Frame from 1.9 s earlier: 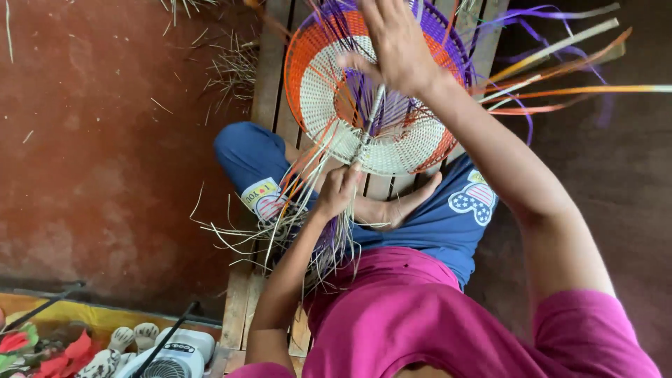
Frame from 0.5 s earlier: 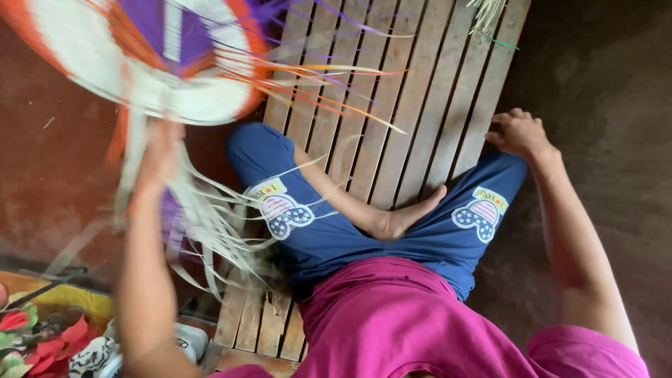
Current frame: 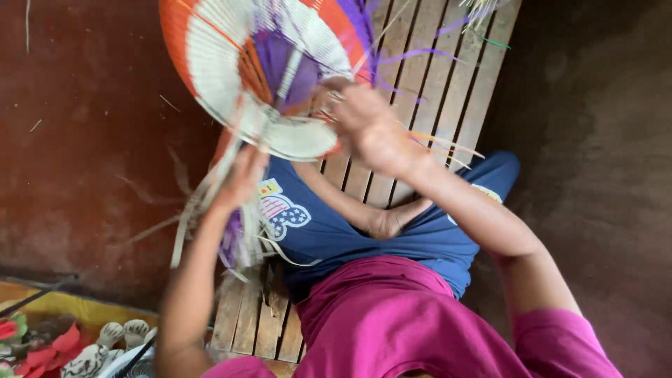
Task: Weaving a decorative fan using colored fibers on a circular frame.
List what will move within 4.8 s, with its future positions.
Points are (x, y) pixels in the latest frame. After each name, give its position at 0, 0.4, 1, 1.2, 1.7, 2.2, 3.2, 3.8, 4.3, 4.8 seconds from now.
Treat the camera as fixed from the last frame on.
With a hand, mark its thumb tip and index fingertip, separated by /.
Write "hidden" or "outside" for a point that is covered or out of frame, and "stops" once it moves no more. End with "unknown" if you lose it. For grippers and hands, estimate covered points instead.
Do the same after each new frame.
round woven fan with orange, white and purple fibers: (281, 63) (309, 85) (329, 109) (329, 105) (334, 93) (339, 97) (348, 108) (345, 103) (345, 104) (327, 96)
left hand: (258, 147)/(259, 164) (293, 166)/(291, 188) (302, 186)/(297, 207) (313, 180)/(320, 178) (328, 171)/(324, 153) (329, 171)/(329, 178) (339, 183)/(328, 202) (343, 178)/(342, 164) (345, 174)/(343, 171) (338, 177)/(333, 174)
right hand: (337, 117)/(326, 90) (320, 108)/(329, 63) (407, 64)/(412, 70) (412, 78)/(425, 56) (351, 144)/(361, 135) (352, 129)/(360, 132) (384, 127)/(374, 134) (356, 145)/(368, 142) (370, 138)/(374, 143) (365, 125)/(368, 137)

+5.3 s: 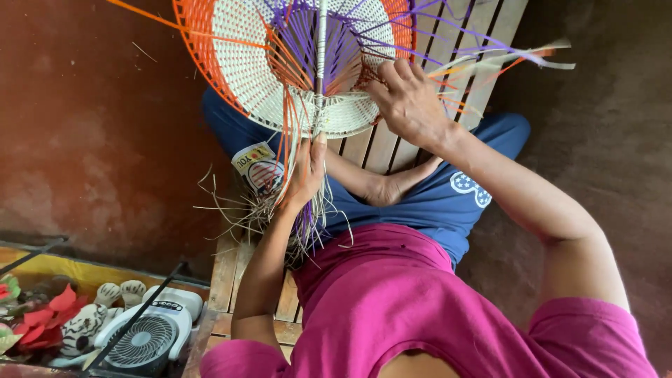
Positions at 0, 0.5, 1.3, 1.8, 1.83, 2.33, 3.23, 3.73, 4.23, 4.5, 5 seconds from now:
round woven fan with orange, white and purple fibers: (310, 44) (312, 46) (361, 60) (364, 69) (362, 70) (381, 79) (384, 88) (407, 92) (381, 72) (394, 80) (331, 53)
left hand: (325, 139)/(319, 118) (327, 136)/(321, 112) (352, 156)/(357, 147) (349, 163)/(344, 174) (348, 160)/(342, 176) (362, 172)/(361, 168) (359, 171)/(354, 187) (374, 183)/(366, 186) (358, 157)/(355, 175) (369, 164)/(363, 180) (331, 140)/(328, 161)
right hand: (388, 91)/(374, 87) (367, 130)/(372, 99) (316, 61)/(339, 26) (311, 12)/outside (324, 8)/(320, 10) (358, 36)/(367, 38) (384, 45)/outside (344, 87)/(344, 79) (361, 117)/(341, 90) (334, 121)/(332, 109) (345, 117)/(347, 88)

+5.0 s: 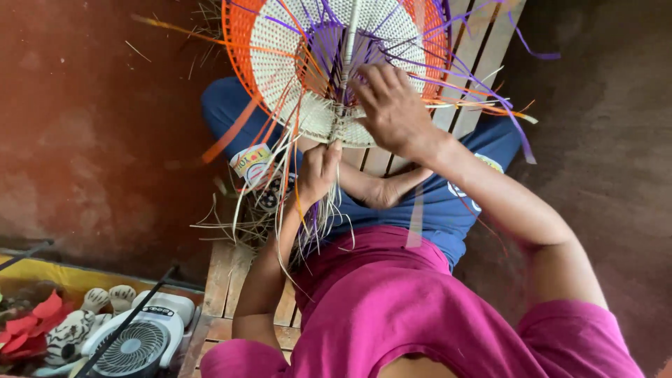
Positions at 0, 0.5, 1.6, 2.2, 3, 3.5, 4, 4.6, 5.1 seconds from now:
round woven fan with orange, white and purple fibers: (338, 57) (324, 48) (308, 44) (323, 67) (316, 95) (317, 105) (318, 103) (326, 110) (347, 124)
left hand: (337, 143)/(333, 164) (330, 135)/(329, 157) (280, 143)/(309, 126) (293, 147)/(308, 127) (297, 182)/(298, 166) (299, 190)/(296, 175) (274, 190)/(296, 179) (278, 194)/(288, 178) (285, 213)/(288, 194)
right hand: (352, 120)/(354, 92) (372, 123)/(384, 131) (484, 50)/(471, 51) (380, 74)/(383, 71) (443, 53)/(437, 53) unknown

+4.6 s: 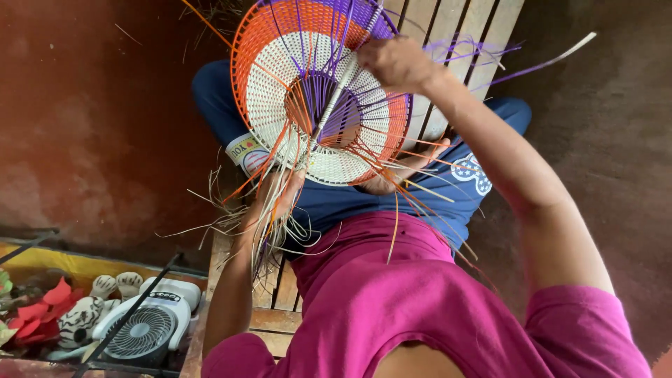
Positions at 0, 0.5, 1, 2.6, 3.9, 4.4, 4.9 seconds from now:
round woven fan with orange, white and purple fibers: (322, 97) (345, 111) (336, 99) (351, 97) (348, 110) (345, 79) (345, 78)
left hand: (276, 184)/(286, 168) (284, 204)/(286, 185) (238, 230)/(256, 213) (282, 202)/(292, 189) (307, 190)/(315, 176) (301, 163)/(318, 157) (316, 164)/(322, 160)

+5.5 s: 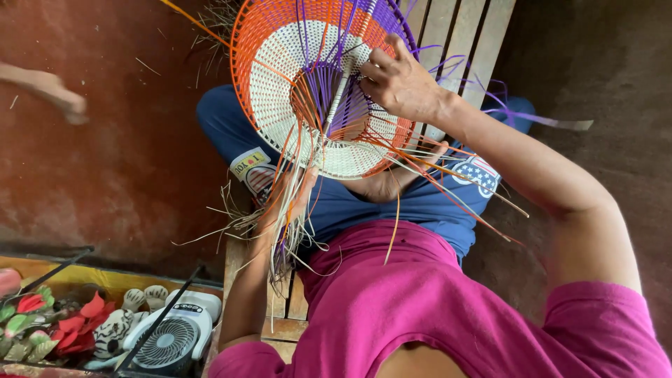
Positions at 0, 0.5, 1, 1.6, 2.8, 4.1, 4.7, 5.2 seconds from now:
left hand: (320, 171)/(316, 175) (316, 184)/(305, 195) (297, 172)/(320, 169) (307, 174)/(308, 166) (300, 169)/(312, 165) (308, 179)/(309, 158) (298, 188)/(287, 189) (306, 181)/(299, 181)

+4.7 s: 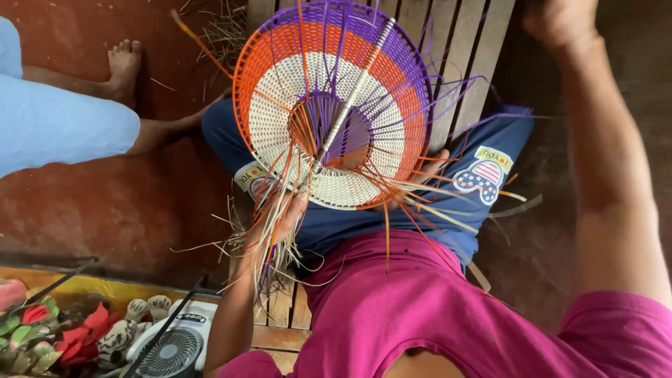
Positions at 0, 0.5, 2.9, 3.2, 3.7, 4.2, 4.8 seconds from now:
round woven fan with orange, white and purple fibers: (332, 113) (325, 102) (335, 116) (337, 119) (338, 138) (338, 126) (341, 124)
left hand: (299, 199)/(289, 201) (307, 192)/(300, 193) (303, 202)/(309, 192) (309, 211)/(320, 204) (292, 213)/(308, 215) (290, 220)/(314, 219) (312, 228)/(334, 220)

